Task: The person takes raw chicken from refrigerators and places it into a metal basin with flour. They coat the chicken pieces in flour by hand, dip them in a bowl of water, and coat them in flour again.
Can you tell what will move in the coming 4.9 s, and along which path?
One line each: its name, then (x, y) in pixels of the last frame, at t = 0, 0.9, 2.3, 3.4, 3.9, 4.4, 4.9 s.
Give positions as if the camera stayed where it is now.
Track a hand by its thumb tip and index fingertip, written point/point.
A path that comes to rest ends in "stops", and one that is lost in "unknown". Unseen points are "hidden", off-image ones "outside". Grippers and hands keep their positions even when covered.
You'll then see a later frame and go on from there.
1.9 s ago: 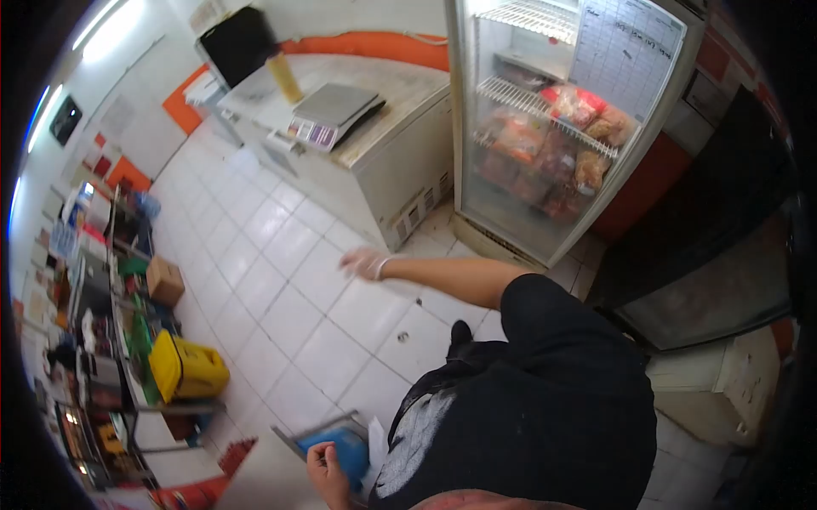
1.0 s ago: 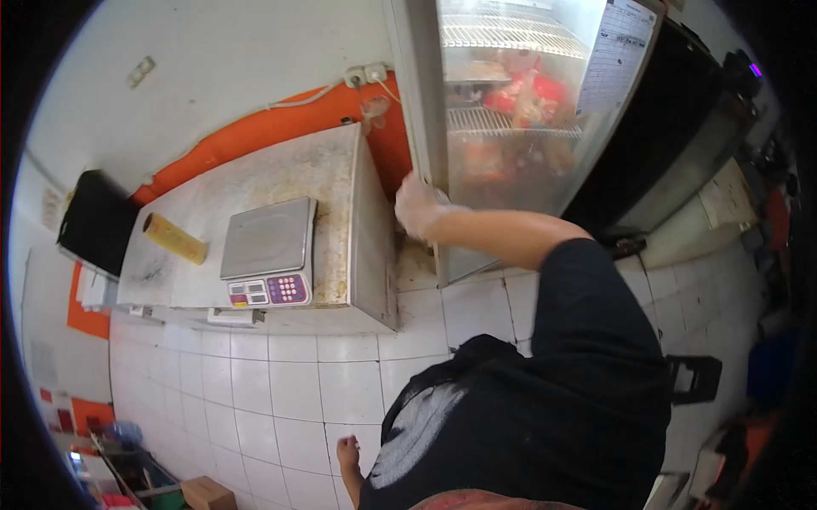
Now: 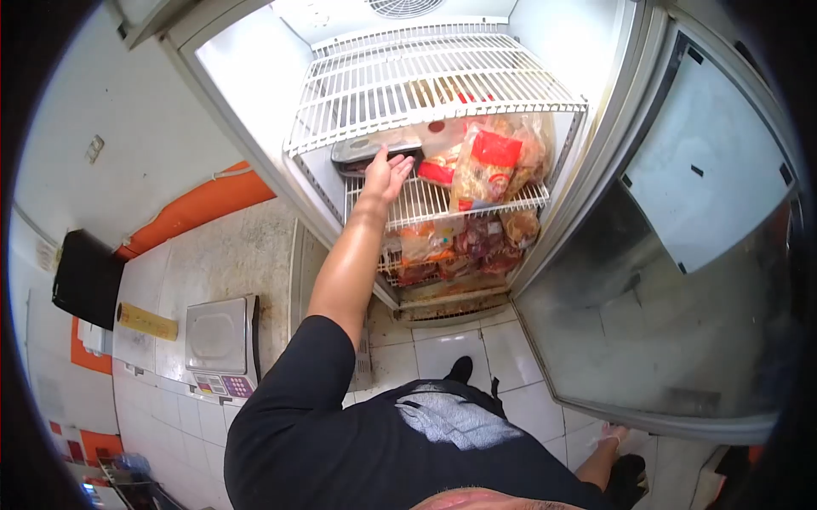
silver-framed glass refrigerator door: (670, 255) (670, 255) (670, 255) (670, 255) (670, 255) (670, 255) (459, 202)
plastic-wrapped metal tray of chicken: (378, 148) (426, 277) (411, 474) (447, 414) (366, 325) (330, 172) (333, 113)
left hand: (382, 144)/(390, 154) (374, 265)/(385, 263) (457, 460)/(454, 458) (445, 374)/(452, 373) (329, 305)/(339, 305) (317, 174)/(328, 172) (335, 108)/(347, 109)
right hand: (631, 418)/(625, 414) (547, 388)/(546, 387) (448, 468)/(443, 457) outside (617, 446)/(620, 428) (593, 378)/(585, 349) (442, 386)/(430, 366)

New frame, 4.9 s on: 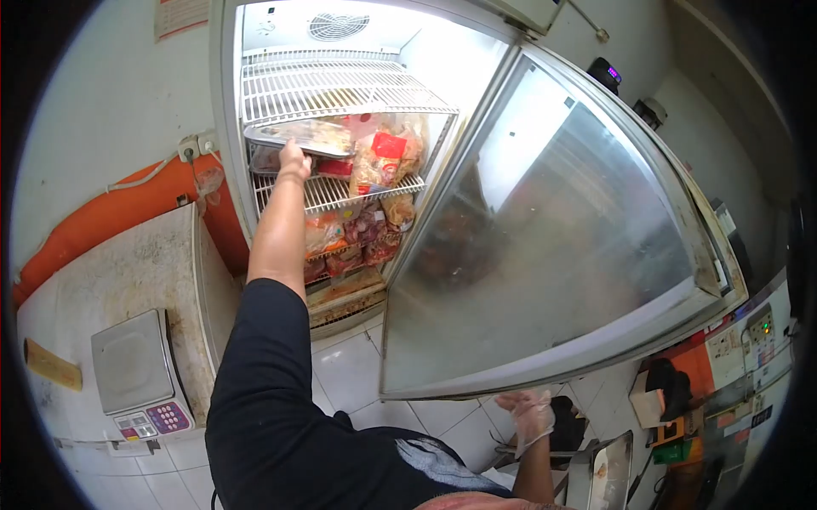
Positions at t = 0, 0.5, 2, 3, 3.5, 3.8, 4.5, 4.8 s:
silver-framed glass refrigerator door: (549, 242) (344, 182) stops
plastic-wrapped metal tray of chicken: (300, 138) (340, 144) hidden hidden hidden hidden hidden hidden
black-framed glass refrigerator door: (534, 197) (534, 197) (554, 179) (612, 190) stops
clear plastic bag of chicken: hidden hidden hidden (529, 100) (538, 101) (545, 102) (550, 106) (555, 117)
left hand: (293, 132)/(300, 133) (177, 248)/(174, 197) (557, 221)/(558, 208) (536, 101)/(527, 94) (541, 96)/(533, 93) (549, 100)/(542, 91) (552, 117)/(546, 102) (548, 125)/(551, 117)
right hand: (547, 391)/(515, 387) (468, 350)/(458, 350) (588, 302)/(583, 306) (579, 274)/(575, 276) (557, 249)/(554, 249) (564, 179)/(562, 176) (567, 135)/(566, 128) (571, 121)/(569, 109)

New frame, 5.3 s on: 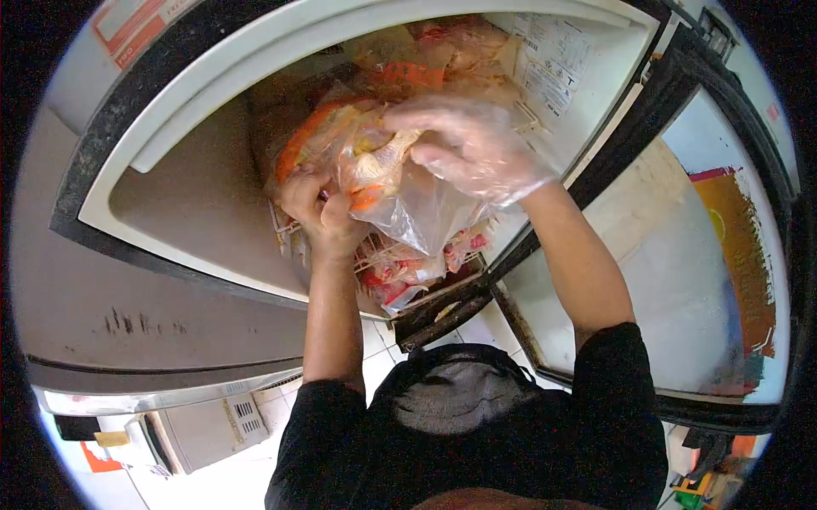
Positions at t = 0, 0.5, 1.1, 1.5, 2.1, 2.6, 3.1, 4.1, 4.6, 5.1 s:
black-framed glass refrigerator door: (677, 261) (677, 261) (677, 261) (677, 261) (677, 261) (674, 303) (644, 303) hidden hidden hidden
clear plastic bag of chicken: (389, 185) (371, 172) (346, 112) (325, 102) (447, 102) hidden hidden hidden hidden hidden
chicken thigh piece: (383, 163) (407, 197) hidden hidden (589, 305) outside outside outside stops
left hand: (363, 182)/(345, 194) (347, 159)/(336, 157) (344, 111)/(313, 88) (316, 87)/(281, 81) (436, 151)/(366, 138) (624, 440)/(636, 437) (616, 410)/(624, 399) (582, 424)/(581, 422) (649, 448)/(649, 443) (654, 478)/(653, 475)
right hand: (422, 154)/(403, 126) (404, 181)/(395, 149) (503, 153)/(496, 131) (392, 78)/(403, 71) (627, 285)/(621, 274) outside outside unknown

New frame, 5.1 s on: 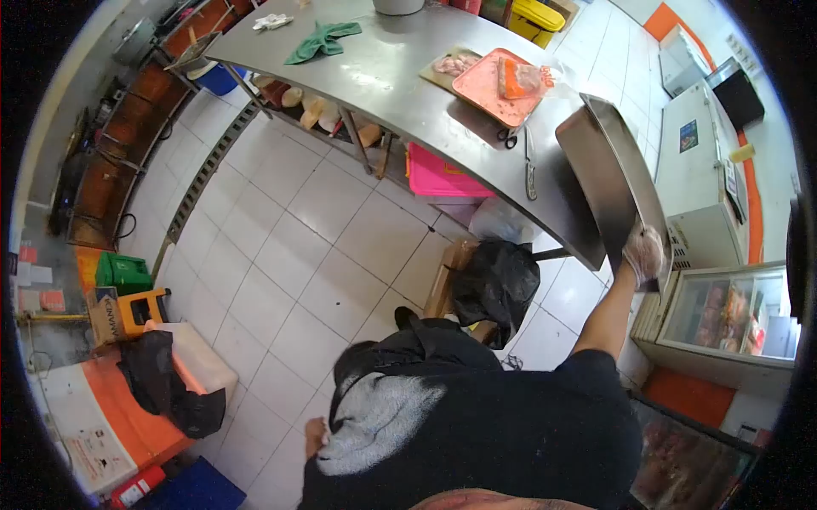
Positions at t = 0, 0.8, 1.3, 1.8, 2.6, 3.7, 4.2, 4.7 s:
large metal basin with flour: (615, 185) (416, 83) (359, 58) (341, 48) (348, 58) stops
left hand: (325, 421)/(324, 420) (243, 80)/(255, 84) (283, 36)/(296, 32) (278, 14)/(284, 4) outside/(287, 3) outside outside outside
right hand: (641, 220)/(645, 233) (394, 38)/(411, 46) (328, 29)/(344, 22) (306, 47)/(314, 41) (299, 7)/(303, 14) (276, 14)/(279, 15) (287, 16)/(290, 18) (291, 21)/(295, 24)

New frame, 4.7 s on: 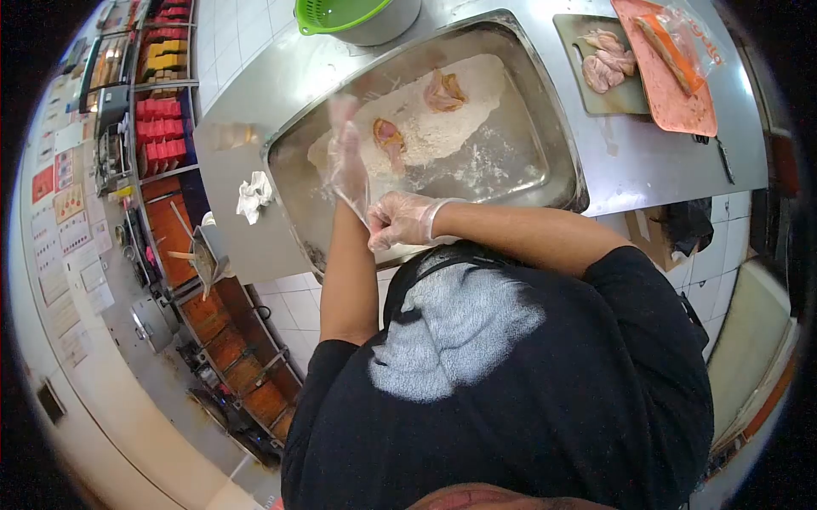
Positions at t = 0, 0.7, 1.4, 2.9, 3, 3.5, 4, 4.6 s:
chicken drumstick: (389, 140) (393, 136) hidden hidden (422, 180) hidden hidden hidden
chicken thigh piece: (444, 92) (425, 99) hidden hidden (440, 154) hidden hidden hidden
left hand: (349, 139)/(343, 108) (366, 123)/(372, 115) (428, 174)/(428, 175) (439, 189)/(436, 186) (427, 181)/(419, 183) (412, 162)/(401, 155) (443, 226)/(439, 202) (423, 183)/(429, 185)
right hand: (375, 247)/(383, 241) (398, 110)/(402, 97) (418, 192)/(417, 168) (447, 201)/(455, 169) (446, 188)/(444, 151) (416, 146)/(414, 137) (470, 204)/(457, 187) (492, 148)/(485, 143)

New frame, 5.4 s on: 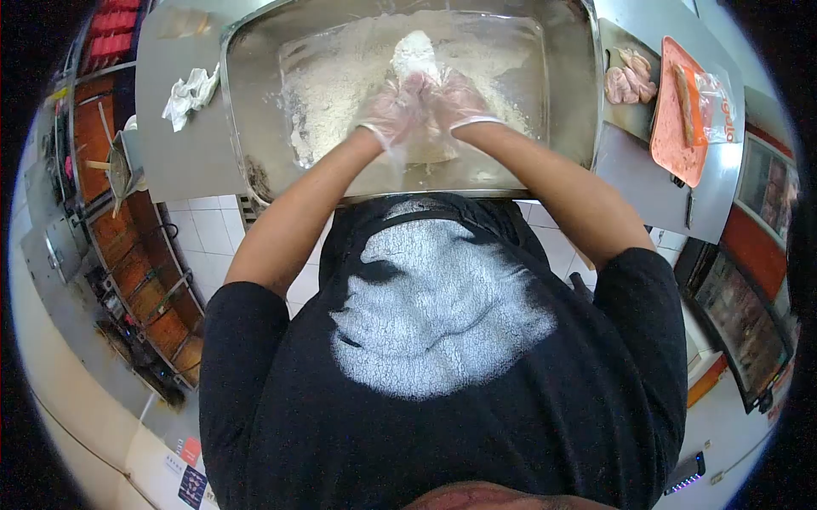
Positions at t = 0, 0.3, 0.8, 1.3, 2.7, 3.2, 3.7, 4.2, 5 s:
chicken drumstick: hidden (389, 79) hidden hidden (389, 108) hidden hidden hidden hidden
left hand: (426, 81)/(408, 83) (377, 100)/(356, 88) (388, 137)/(384, 138) (336, 86)/(326, 98) (380, 124)/(351, 125) (404, 99)/(392, 121) (386, 156)/(369, 122) (406, 154)/(399, 144) (419, 135)/(406, 137)
right hand: (413, 82)/(428, 81) (469, 59)/(463, 36) (404, 152)/(384, 126) (396, 84)/(393, 86) (464, 92)/(465, 71) (409, 135)/(414, 124) (402, 140)/(399, 124) (408, 146)/(410, 140) (409, 150)/(427, 139)

